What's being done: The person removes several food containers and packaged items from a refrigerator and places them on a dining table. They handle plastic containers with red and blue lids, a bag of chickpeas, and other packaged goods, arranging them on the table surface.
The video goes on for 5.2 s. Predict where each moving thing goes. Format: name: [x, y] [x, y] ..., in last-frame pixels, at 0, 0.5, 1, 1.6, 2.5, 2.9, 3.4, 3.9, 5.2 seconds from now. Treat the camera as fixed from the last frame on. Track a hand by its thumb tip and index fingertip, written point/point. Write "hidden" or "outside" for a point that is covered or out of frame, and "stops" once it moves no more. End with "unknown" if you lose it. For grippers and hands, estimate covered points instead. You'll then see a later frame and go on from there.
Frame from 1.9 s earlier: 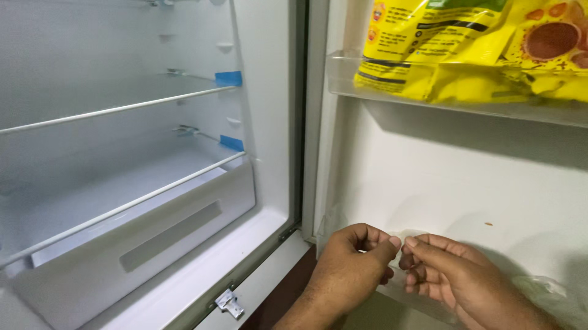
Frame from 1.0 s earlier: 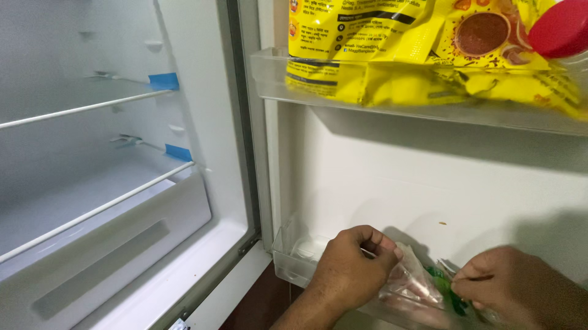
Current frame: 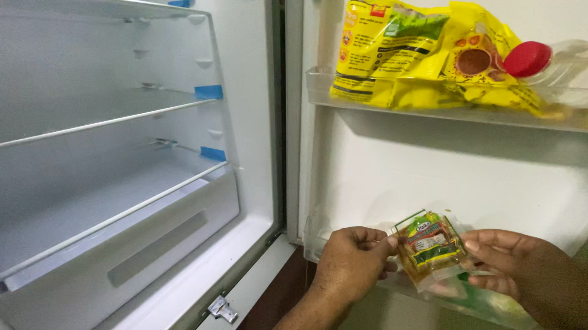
green and yellow pickle sachet: [430, 248] [353, 277] outside outside hidden hidden hidden hidden hidden
left hand: [390, 241]/[387, 248] [328, 275]/[326, 293] outside outside unknown
right hand: [477, 246]/[468, 246] [394, 263]/[385, 264] [309, 308]/[306, 315] outside unknown

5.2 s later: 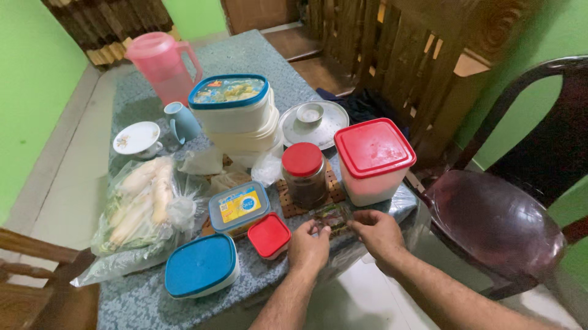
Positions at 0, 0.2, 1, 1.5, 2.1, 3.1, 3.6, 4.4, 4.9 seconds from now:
left hand: [327, 228]/[311, 221] [337, 216]/[329, 215] outside unknown
right hand: [348, 222]/[352, 216] [356, 219]/[356, 216] outside unknown

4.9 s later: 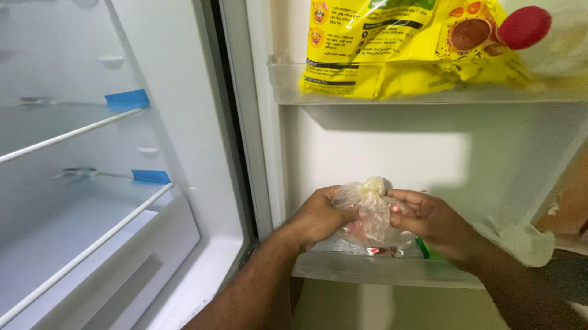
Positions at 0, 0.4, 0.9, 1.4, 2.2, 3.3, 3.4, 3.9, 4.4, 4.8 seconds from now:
knotted clear plastic bag of red and white packets: [372, 215] [357, 213] [334, 232] [369, 283] outside hidden hidden hidden hidden hidden
left hand: [362, 214]/[362, 206] [351, 207]/[344, 193] [345, 233]/[317, 219] [363, 282]/[336, 273] outside unknown
right hand: [387, 213]/[384, 201] [382, 207]/[363, 210] [349, 215]/[337, 223] [372, 264]/[353, 257] outside unknown

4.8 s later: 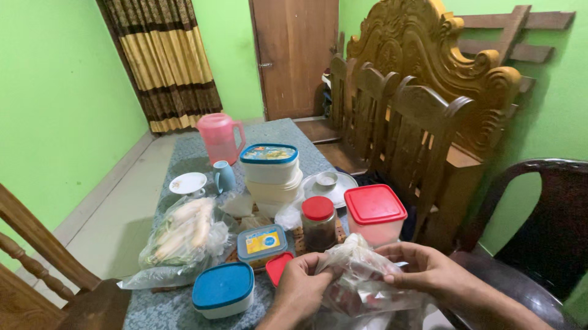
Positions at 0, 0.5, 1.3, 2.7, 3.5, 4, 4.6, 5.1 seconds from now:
knotted clear plastic bag of red and white packets: [360, 279] [288, 244] [254, 226] [257, 233] [262, 215] stops
left hand: [338, 272]/[342, 267] [288, 255]/[290, 254] [268, 241]/[258, 234] [257, 250]/[254, 241] [258, 214]/[250, 207] [276, 196]/[275, 194] [370, 207]/[374, 211] outside
right hand: [381, 276]/[371, 255] [314, 249]/[311, 246] [280, 232]/[281, 228] [275, 242]/[277, 236] [271, 214]/[281, 216] [289, 201]/[298, 209] [392, 213]/[384, 221] outside

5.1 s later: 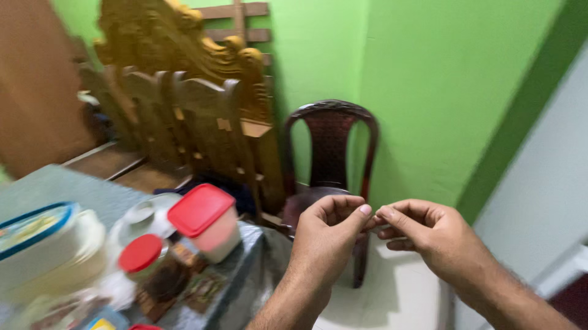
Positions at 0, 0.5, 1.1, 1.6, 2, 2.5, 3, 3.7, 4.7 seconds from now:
left hand: [364, 207]/[362, 207] [586, 246]/[569, 244] outside outside unknown
right hand: [385, 207]/[375, 220] outside/[575, 272] outside outside unknown

